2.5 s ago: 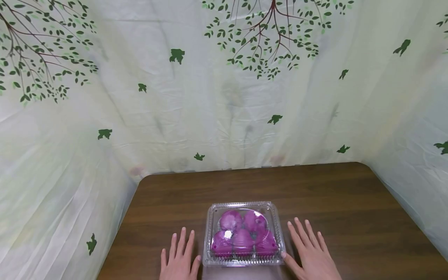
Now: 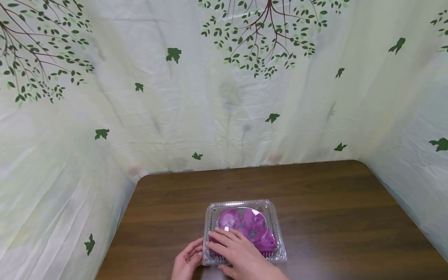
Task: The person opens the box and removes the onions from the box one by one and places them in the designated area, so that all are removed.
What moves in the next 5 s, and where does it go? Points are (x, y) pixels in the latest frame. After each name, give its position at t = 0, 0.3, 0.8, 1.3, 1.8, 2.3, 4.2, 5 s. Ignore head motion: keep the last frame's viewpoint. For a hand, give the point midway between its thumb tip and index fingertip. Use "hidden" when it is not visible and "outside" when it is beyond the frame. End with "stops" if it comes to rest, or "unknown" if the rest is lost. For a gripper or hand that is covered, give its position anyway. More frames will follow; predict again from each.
left hand: (198, 245) (197, 249) (197, 250) (200, 251) (200, 251) (201, 251) (204, 246) (208, 245)
right hand: (205, 256) (201, 259) (196, 261) (199, 261) (201, 261) (204, 262) (201, 258) (226, 249)

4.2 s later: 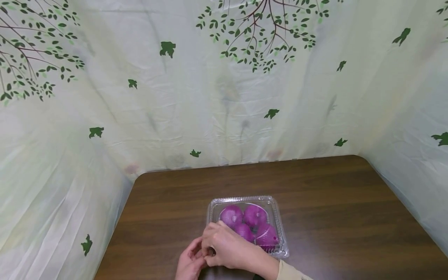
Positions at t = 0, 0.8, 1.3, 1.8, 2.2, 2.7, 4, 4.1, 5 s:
left hand: (203, 246) (207, 244) (206, 241) (212, 238) stops
right hand: (199, 258) (225, 249) (253, 245) (256, 243) (257, 243) (258, 239) (265, 232) (264, 226) (265, 183)

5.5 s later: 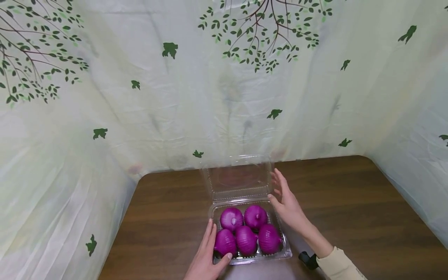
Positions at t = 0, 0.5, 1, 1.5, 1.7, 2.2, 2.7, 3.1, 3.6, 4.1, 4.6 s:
right hand: (265, 182) (263, 190) (262, 192) (265, 194) (266, 195) (263, 197) (265, 213) (261, 233) (258, 239) (254, 239) (252, 240)

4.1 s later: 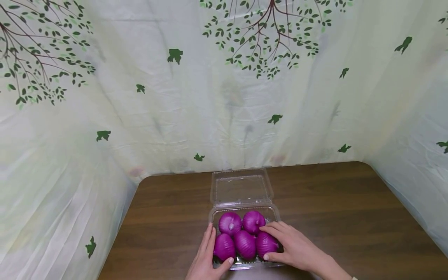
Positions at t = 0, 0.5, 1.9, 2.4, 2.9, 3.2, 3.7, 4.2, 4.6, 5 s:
purple onion: (267, 245) (267, 244) (267, 230) (270, 228) (280, 229) (287, 228) (299, 225) (306, 215) (307, 212) (305, 211)
right hand: (255, 242) (252, 243) (255, 231) (259, 225) (270, 225) (277, 222) (291, 216) (298, 206) (295, 205) (292, 206)

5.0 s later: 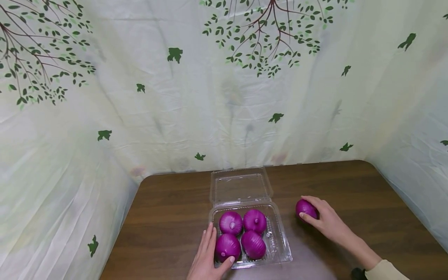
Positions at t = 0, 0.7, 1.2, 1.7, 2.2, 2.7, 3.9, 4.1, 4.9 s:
purple onion: (307, 211) (301, 207) stops
right hand: (293, 206) (288, 202) (286, 202) (288, 201) (290, 206) (283, 216) (249, 238) (245, 240) (244, 242)

